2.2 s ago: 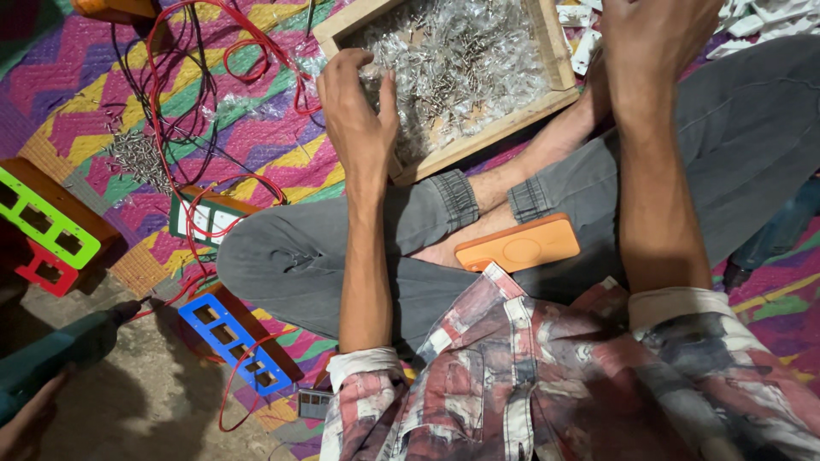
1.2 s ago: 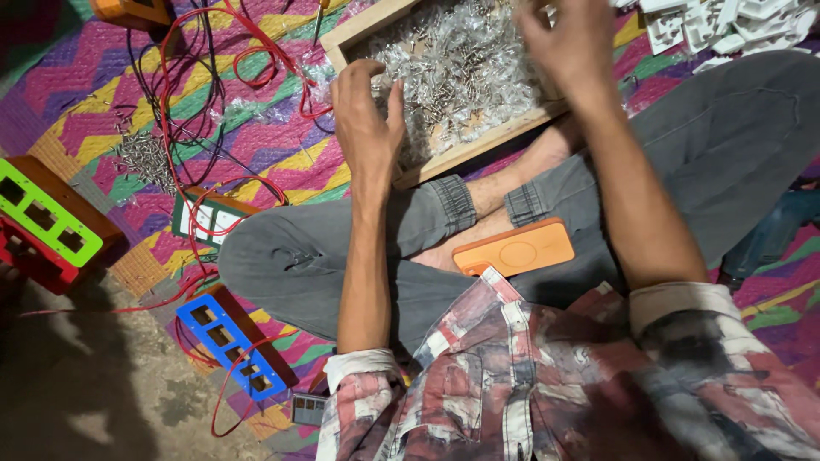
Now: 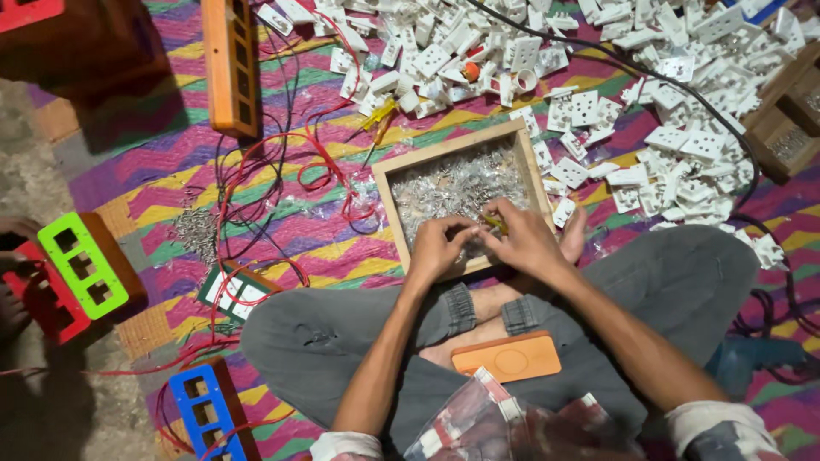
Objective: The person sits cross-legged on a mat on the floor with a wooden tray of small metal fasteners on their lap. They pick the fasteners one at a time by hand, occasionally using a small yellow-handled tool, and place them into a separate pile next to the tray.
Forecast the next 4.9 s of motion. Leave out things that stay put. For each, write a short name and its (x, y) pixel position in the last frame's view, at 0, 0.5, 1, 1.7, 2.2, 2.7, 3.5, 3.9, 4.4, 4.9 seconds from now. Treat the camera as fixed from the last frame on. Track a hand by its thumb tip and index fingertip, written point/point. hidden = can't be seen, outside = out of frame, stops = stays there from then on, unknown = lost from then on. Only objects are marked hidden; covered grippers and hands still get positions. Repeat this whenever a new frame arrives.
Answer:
small yellow-handled screwdriver: (493, 223) (499, 216) (498, 224) hidden hidden hidden (485, 220) (455, 268) (611, 198) (489, 220)
left hand: (474, 230)/(475, 225) (476, 224)/(471, 219) (475, 229)/(473, 220) (443, 214)/(442, 211) (443, 220)/(443, 210) (449, 226)/(450, 221) (452, 222)/(453, 223) (409, 200)/(410, 199) (429, 210)/(431, 202) (444, 218)/(444, 215)
right hand: (480, 232)/(488, 211) (484, 220)/(490, 202) (485, 226)/(487, 219) (472, 229)/(462, 211) (468, 230)/(458, 218) (508, 185)/(503, 180) (463, 222)/(467, 218) (445, 262)/(443, 252) (622, 155)/(618, 166) (464, 218)/(457, 206)

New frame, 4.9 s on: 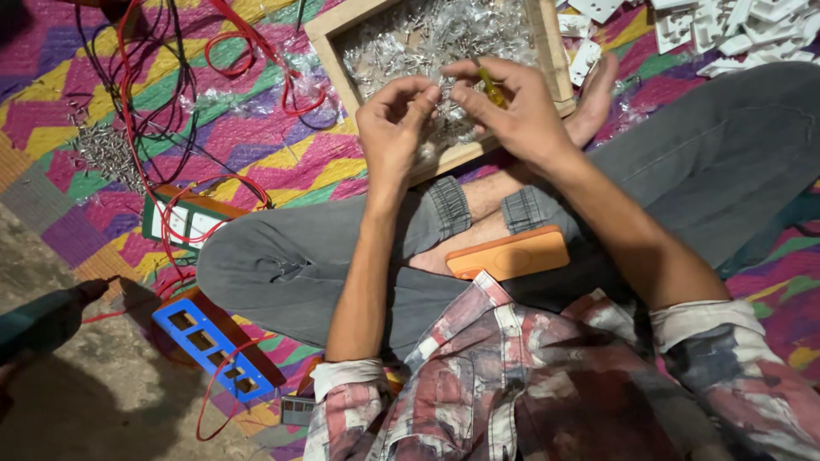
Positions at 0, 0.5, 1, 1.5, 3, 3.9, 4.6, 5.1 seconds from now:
small yellow-handled screwdriver: (492, 90) (484, 92) (491, 72) (502, 62) (471, 81) (490, 87) (492, 87) (481, 101)
left hand: (432, 92)/(432, 87) (432, 100)/(429, 98) (341, 75)/(338, 76) (295, 73)/(234, 54) (437, 85)/(433, 80) (454, 102)/(459, 89) (442, 100)/(450, 94) (435, 86)/(453, 97)
right hand: (458, 91)/(448, 74) (448, 106)/(449, 94) (464, 78)/(460, 56) (484, 68)/(490, 56) (453, 85)/(464, 74) (472, 95)/(475, 71) (464, 97)/(465, 85) (458, 107)/(466, 90)

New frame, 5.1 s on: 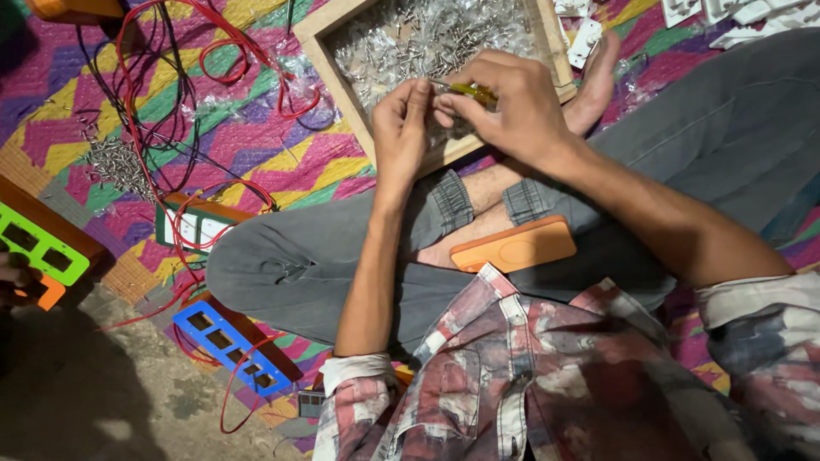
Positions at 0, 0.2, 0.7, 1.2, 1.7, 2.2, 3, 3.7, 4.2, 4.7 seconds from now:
small yellow-handled screwdriver: (471, 92) (478, 84) (473, 83) (475, 89) (477, 95) (479, 100) (474, 89) (470, 78) (470, 85) (558, 14)
left hand: (426, 80)/(446, 90) (434, 85)/(447, 83) (442, 89)/(443, 77) (428, 84)/(427, 79) (413, 79)/(411, 75) (423, 86)/(418, 78) (461, 111)/(470, 94) (426, 83)/(420, 77) (434, 89)/(431, 82) (431, 102)/(438, 97)
right hand: (449, 100)/(456, 82) (452, 90)/(463, 79) (452, 88)/(465, 79) (455, 78)/(452, 72) (449, 92)/(437, 73) (454, 95)/(439, 79) (491, 13)/(487, 6) (447, 85)/(440, 76) (452, 88)/(459, 75) outside/(542, 15)

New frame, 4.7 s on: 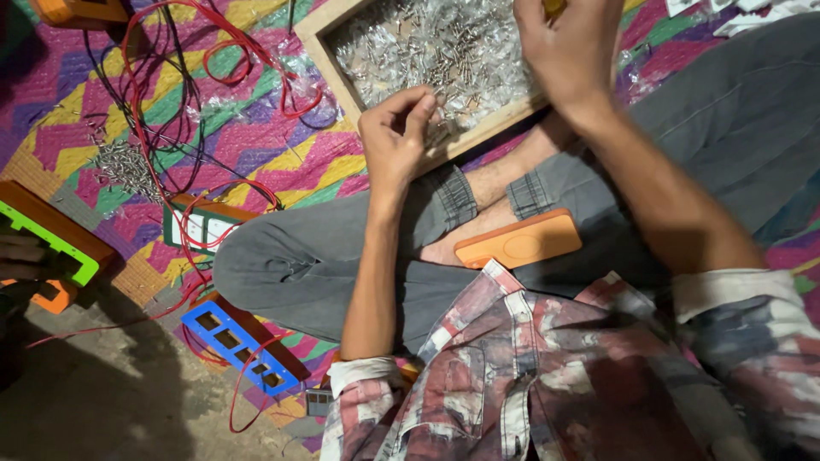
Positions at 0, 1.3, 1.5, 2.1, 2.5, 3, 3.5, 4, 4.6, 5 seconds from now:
small yellow-handled screwdriver: (552, 6) (467, 75) (466, 75) (465, 76) (473, 72) (501, 36) (452, 89) (476, 61) (469, 68) (467, 72)
left hand: (429, 99)/(435, 94) (425, 88)/(422, 93) (419, 87)/(418, 90) (421, 89)/(421, 88) (423, 91)/(418, 95) (301, 93)/(297, 110) (342, 81)/(317, 65) (437, 84)/(426, 69) (417, 86)/(420, 80) (414, 86)/(415, 82)
right hand: outside/(536, 8) (438, 89)/(435, 92) (437, 88)/(428, 89) (438, 86)/(430, 82) (440, 76)/(445, 67) (472, 38)/(469, 28) (459, 105)/(463, 87) (455, 78)/(463, 66) (444, 84)/(435, 79) (439, 99)/(444, 79)

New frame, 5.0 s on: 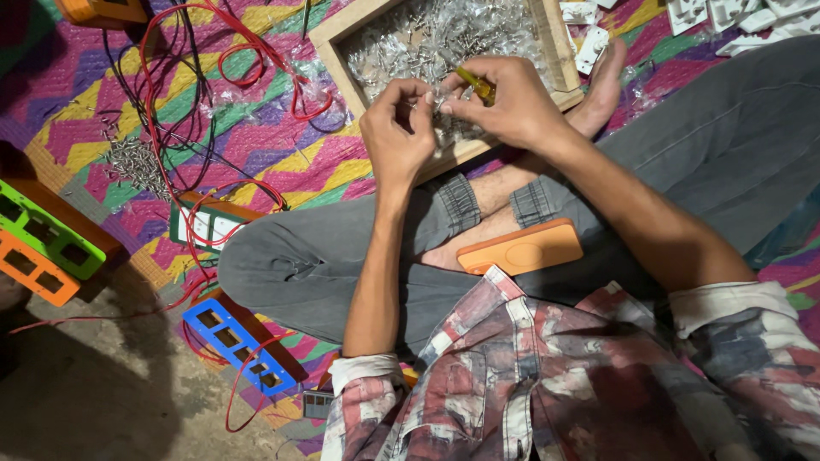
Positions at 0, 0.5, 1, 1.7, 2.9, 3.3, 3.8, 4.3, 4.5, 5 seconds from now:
small yellow-handled screwdriver: (475, 83) (477, 80) (482, 95) (488, 118) hidden (481, 105) (479, 78) (479, 88) (470, 95) (482, 87)
left hand: (424, 95)/(424, 91) (445, 94)/(443, 86) (409, 86)/(409, 83) (412, 101)/(411, 82) (414, 91)/(414, 85) (412, 93)/(414, 76) (418, 93)/(420, 94) (433, 91)/(431, 87) (431, 93)/(431, 89) (448, 100)/(452, 99)
right hand: (447, 108)/(453, 89) (455, 84)/(464, 81) (453, 89)/(442, 73) (450, 98)/(438, 85) (457, 104)/(431, 84) (456, 96)/(445, 86) (451, 85)/(441, 64) (448, 92)/(453, 87) (452, 94)/(462, 84) (477, 76)/(486, 67)

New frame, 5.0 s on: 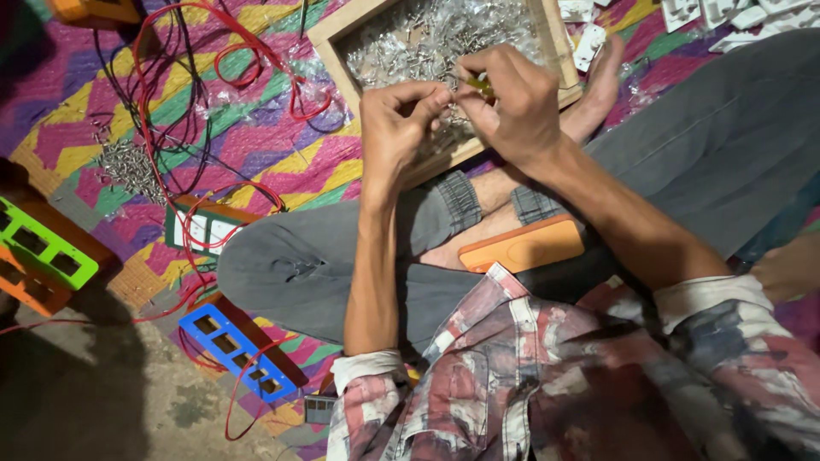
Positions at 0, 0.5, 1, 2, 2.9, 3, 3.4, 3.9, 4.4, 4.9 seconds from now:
small yellow-handled screwdriver: (479, 85) (486, 77) (493, 69) (485, 70) (494, 71) (496, 65) (501, 58) (498, 71) (490, 82) (482, 81)
left hand: (445, 99)/(449, 97) (427, 96)/(433, 86) (427, 95)/(425, 93) (426, 102)/(418, 93) (357, 76)/(330, 55) (380, 75)/(361, 57) (432, 81)/(424, 70) (449, 89)/(450, 87) (440, 98)/(442, 100) (449, 88)/(450, 87)

